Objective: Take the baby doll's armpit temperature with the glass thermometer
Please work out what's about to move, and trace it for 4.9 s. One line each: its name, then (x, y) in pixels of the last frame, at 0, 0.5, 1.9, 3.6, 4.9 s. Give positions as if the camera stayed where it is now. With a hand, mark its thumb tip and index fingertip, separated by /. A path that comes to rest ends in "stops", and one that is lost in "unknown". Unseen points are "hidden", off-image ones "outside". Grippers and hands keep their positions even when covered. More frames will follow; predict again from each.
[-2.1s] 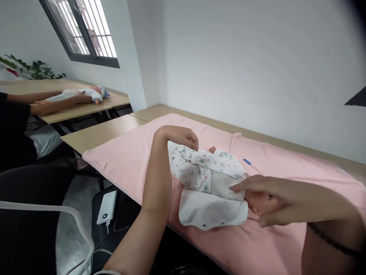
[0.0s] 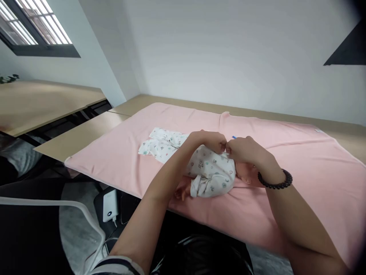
right hand: (232, 153)/(233, 157) (230, 153)/(231, 159) (229, 156)/(232, 153) (231, 155)/(234, 150) (231, 154)/(234, 153)

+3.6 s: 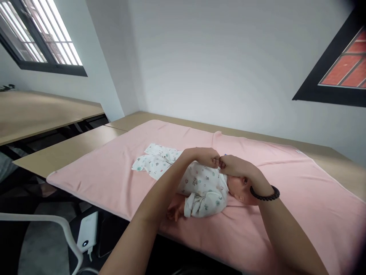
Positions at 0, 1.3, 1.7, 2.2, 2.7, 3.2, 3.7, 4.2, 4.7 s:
left hand: (215, 167)/(215, 170) (212, 170)/(220, 168) (223, 170)/(221, 166) (223, 170)/(221, 170) (190, 217)/(202, 202) (213, 177)/(220, 171) (209, 168)/(210, 168) (201, 168)/(205, 168) (200, 170)/(201, 168)
right hand: (224, 171)/(227, 166) (225, 169)/(227, 169) (223, 169)/(226, 166) (223, 168)/(221, 163) (226, 168)/(222, 164) (226, 169)/(223, 164) (226, 168)/(222, 164) (209, 166)/(212, 167) (210, 169)/(207, 171)

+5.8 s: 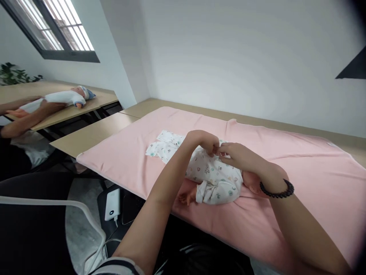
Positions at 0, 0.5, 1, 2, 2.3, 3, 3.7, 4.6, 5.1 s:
left hand: (211, 156)/(213, 155) (211, 155)/(213, 154) (209, 156)/(211, 154) (197, 159)/(205, 153) (196, 162)/(206, 155) (196, 161)/(205, 153) (196, 157)/(199, 154) (198, 155)/(200, 150) (195, 161)/(200, 155)
right hand: (221, 157)/(220, 159) (219, 158)/(219, 157) (218, 157)/(219, 156) (203, 156)/(202, 154) (205, 156)/(203, 157) (206, 156)/(203, 154) (207, 158)/(202, 154) (207, 157)/(205, 150) (205, 158)/(200, 155)

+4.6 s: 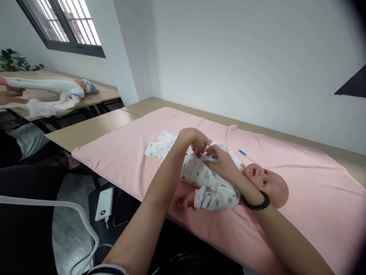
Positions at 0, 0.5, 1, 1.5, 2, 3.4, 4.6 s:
right hand: (208, 162)/(206, 155) (206, 163)/(201, 160) (207, 162)/(202, 160) (209, 162)/(204, 159) (209, 163)/(200, 160) (209, 163)/(203, 160) (209, 164)/(204, 162)

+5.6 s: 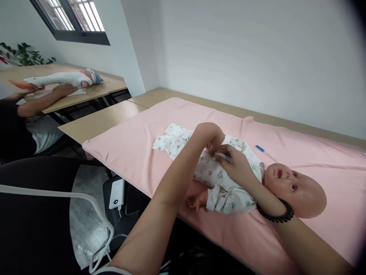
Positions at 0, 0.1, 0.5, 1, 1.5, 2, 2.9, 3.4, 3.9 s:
right hand: (219, 156)/(215, 152) (219, 156)/(216, 151) (216, 158)/(217, 150) (219, 156)/(220, 152) (225, 154)/(224, 147) (258, 163)/(248, 162) (285, 165)/(278, 158) unknown

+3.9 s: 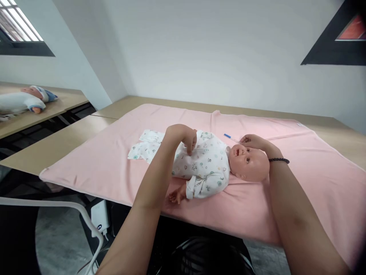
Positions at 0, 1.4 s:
glass thermometer with blue end: (233, 139) (223, 98)
left hand: (191, 156)/(191, 151) (209, 91)/(203, 101)
right hand: (241, 147)/(242, 147) (249, 100)/(248, 105)

